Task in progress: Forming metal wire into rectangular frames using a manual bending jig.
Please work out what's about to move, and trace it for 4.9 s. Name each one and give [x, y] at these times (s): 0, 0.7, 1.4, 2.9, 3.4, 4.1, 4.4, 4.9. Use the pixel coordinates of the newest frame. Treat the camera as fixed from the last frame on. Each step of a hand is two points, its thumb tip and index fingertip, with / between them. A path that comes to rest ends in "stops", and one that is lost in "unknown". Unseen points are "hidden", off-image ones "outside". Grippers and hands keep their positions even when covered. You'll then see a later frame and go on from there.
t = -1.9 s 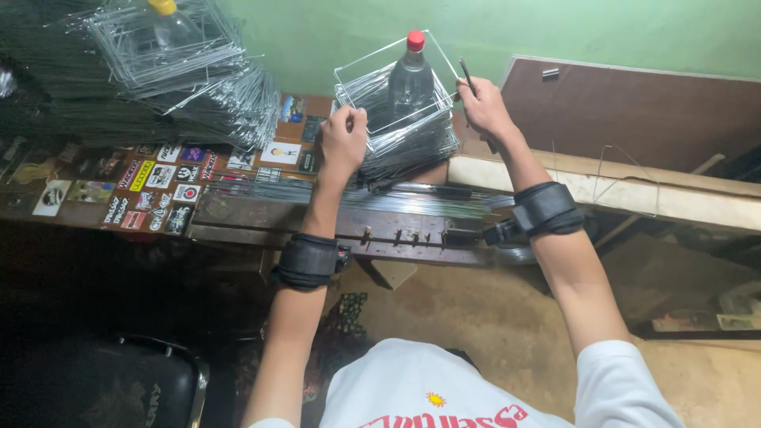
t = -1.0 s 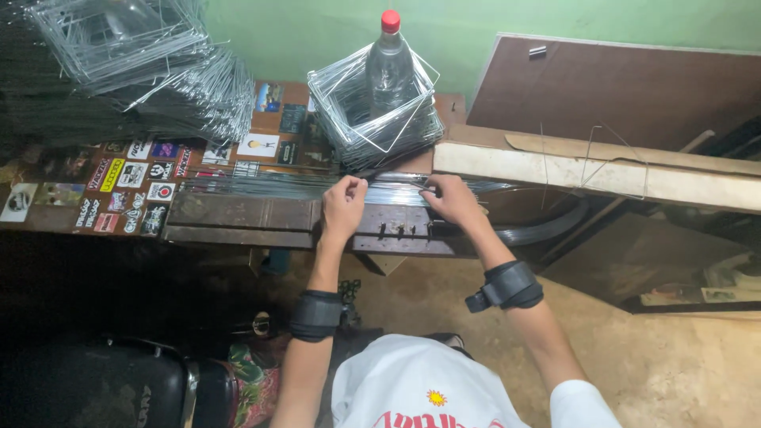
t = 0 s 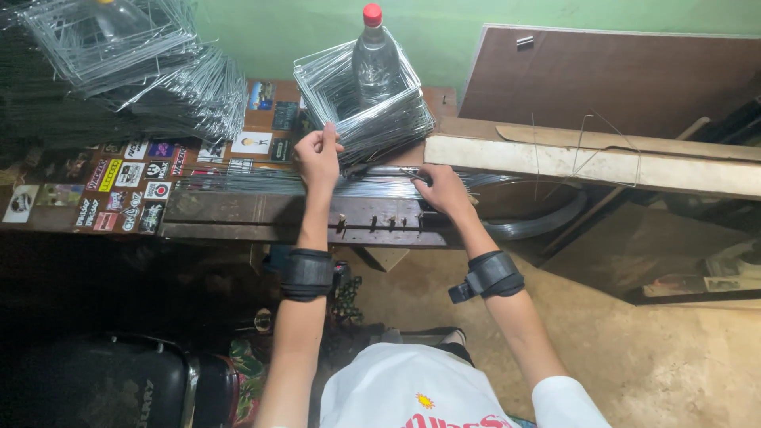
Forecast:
metal bending lever tool: [430, 182] [438, 183] [436, 181] [528, 213] [509, 213] [571, 224] [548, 219] [524, 219]
length of steel wire: hidden hidden hidden [445, 192] [479, 205] [507, 211] [498, 214] [491, 216]
left hand: [330, 123]/[337, 137] [339, 164]/[337, 164] [333, 165]/[331, 168] [337, 170]/[336, 165] [364, 195]/[365, 194] [356, 199]/[355, 202] [360, 201]/[356, 204] [361, 205]/[359, 207]
right hand: [414, 182]/[419, 176] [419, 182]/[420, 175] [422, 180]/[419, 174] [520, 196]/[516, 203] [484, 203]/[486, 200] [543, 206]/[556, 197] [524, 204]/[533, 196] [493, 213]/[502, 203]

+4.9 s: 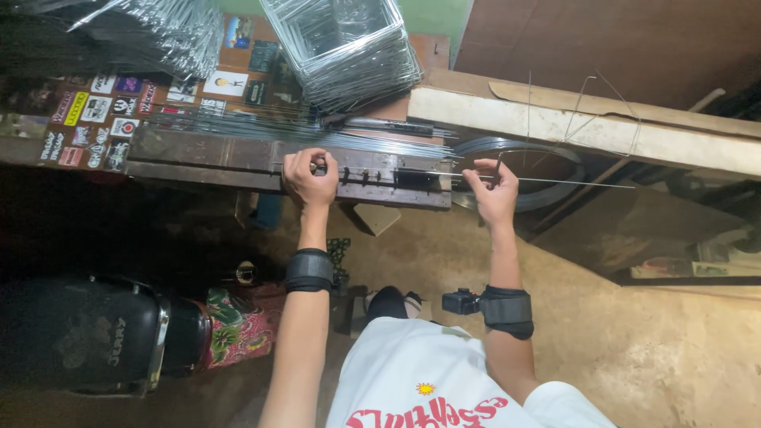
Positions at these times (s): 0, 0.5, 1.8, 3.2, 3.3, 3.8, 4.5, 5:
metal bending lever tool: [496, 181] [482, 187] [487, 171] [481, 141] [478, 141] [450, 132] [461, 139] [458, 136]
length of steel wire: [461, 175] [444, 177] [452, 181] stops
left hand: [326, 154]/[324, 155] [341, 156]/[327, 152] [342, 160]/[328, 158] stops
right hand: [465, 172]/[475, 164] [464, 176]/[467, 175] [488, 173]/[484, 157] [454, 175]/[469, 165] [454, 176]/[468, 161] [448, 176]/[449, 151] [450, 178]/[461, 153] [454, 178]/[461, 154]

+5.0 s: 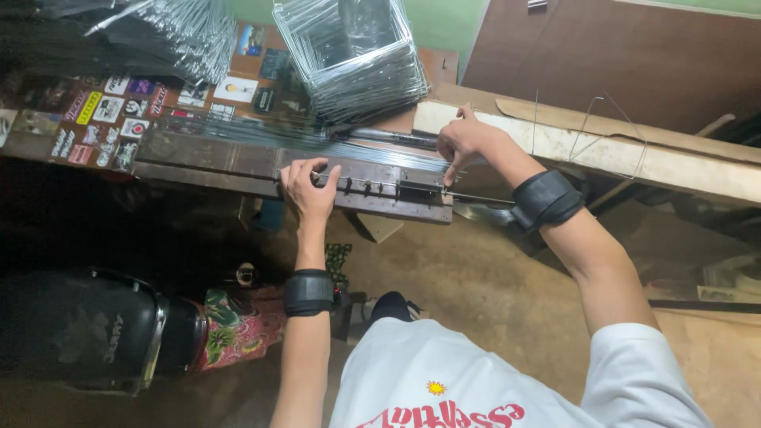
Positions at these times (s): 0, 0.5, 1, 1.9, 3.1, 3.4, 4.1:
metal bending lever tool: [455, 145] [458, 146] [464, 149] [477, 157] [481, 190] [480, 198] [476, 212]
right hand: [451, 187]/[459, 162] [446, 189]/[458, 165] [447, 191]/[461, 166] [452, 186]/[466, 171] [469, 195]/[477, 196] [466, 199]/[476, 202] [461, 208]/[469, 211]

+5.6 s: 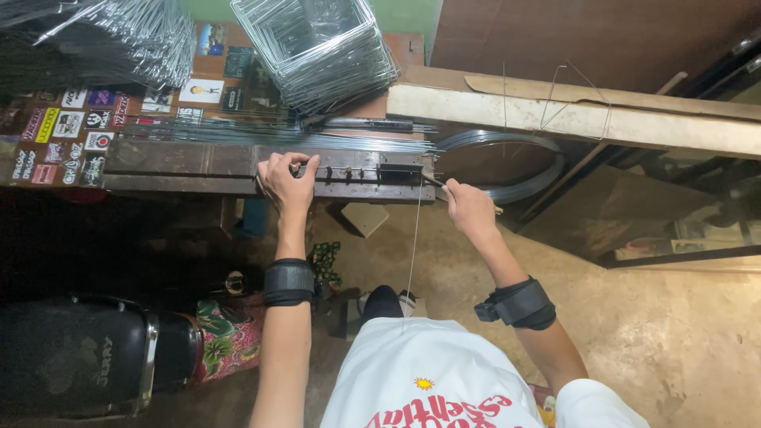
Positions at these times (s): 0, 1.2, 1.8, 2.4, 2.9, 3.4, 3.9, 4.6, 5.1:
metal bending lever tool: [458, 193] [434, 221] [453, 191] [441, 173] [432, 178] [424, 184] stops
length of steel wire: [422, 176] [421, 175] [427, 181] [373, 167] [371, 171] [371, 174] stops
left hand: [318, 159]/[308, 163] [315, 157]/[305, 161] [328, 161]/[319, 158] [373, 173]/[369, 159] [371, 179]/[370, 163] [372, 184]/[370, 160] [373, 184]/[375, 166] [366, 167]/[375, 165] [373, 165]/[376, 164]
right hand: [445, 188]/[454, 192] [417, 227]/[417, 218] [435, 192]/[437, 182] [434, 170]/[422, 160] [425, 178]/[416, 163] [427, 184]/[416, 159] [420, 182]/[420, 159] [420, 186]/[420, 156] [420, 191]/[423, 159]

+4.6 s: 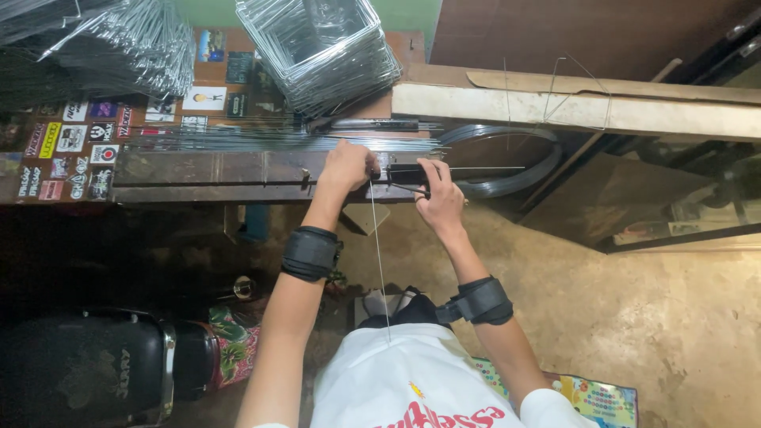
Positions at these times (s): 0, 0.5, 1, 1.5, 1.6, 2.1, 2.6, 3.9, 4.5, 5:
metal bending lever tool: [422, 193] [427, 193] [487, 151] [482, 141] [480, 138] [456, 127] [430, 124] [478, 154] [484, 162] [481, 156]
length of steel wire: [372, 182] [376, 180] [378, 177] [380, 179] [379, 178] [380, 180] [374, 183] [392, 177] stops
right hand: [422, 189]/[421, 159] [422, 194]/[424, 162] [461, 160]/[468, 147] [458, 168]/[469, 159] [458, 167]/[467, 157] [448, 168]/[458, 145] [441, 166]/[432, 142] [449, 169]/[476, 160] [448, 168]/[480, 166] [450, 167]/[475, 155]

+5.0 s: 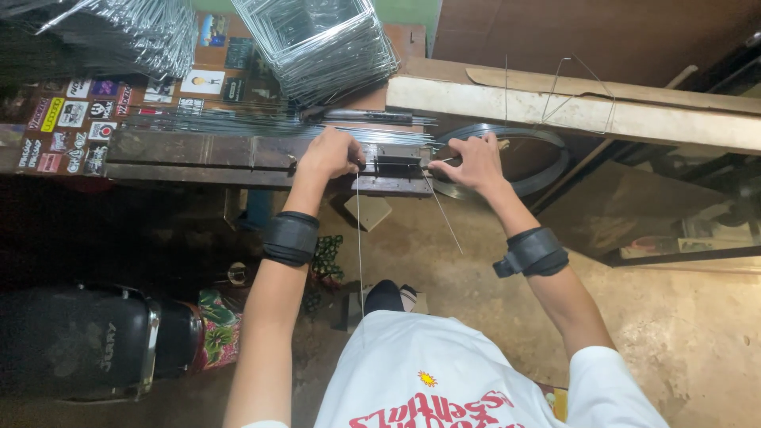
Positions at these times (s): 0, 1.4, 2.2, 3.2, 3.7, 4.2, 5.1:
metal bending lever tool: [463, 156] [458, 188] [455, 189] [454, 196] [452, 192] [439, 197] [424, 193]
left hand: [354, 170]/[360, 158] [352, 172]/[358, 160] [347, 171]/[357, 163] [350, 174]/[358, 165] [351, 172]/[359, 164] [346, 171]/[353, 163] [383, 166]/[388, 146]
right hand: [430, 166]/[457, 155] [426, 172]/[456, 187] [424, 175]/[451, 191] [429, 181]/[443, 188] [433, 182]/[441, 183] [418, 205]/[429, 209] [407, 199]/[403, 189]

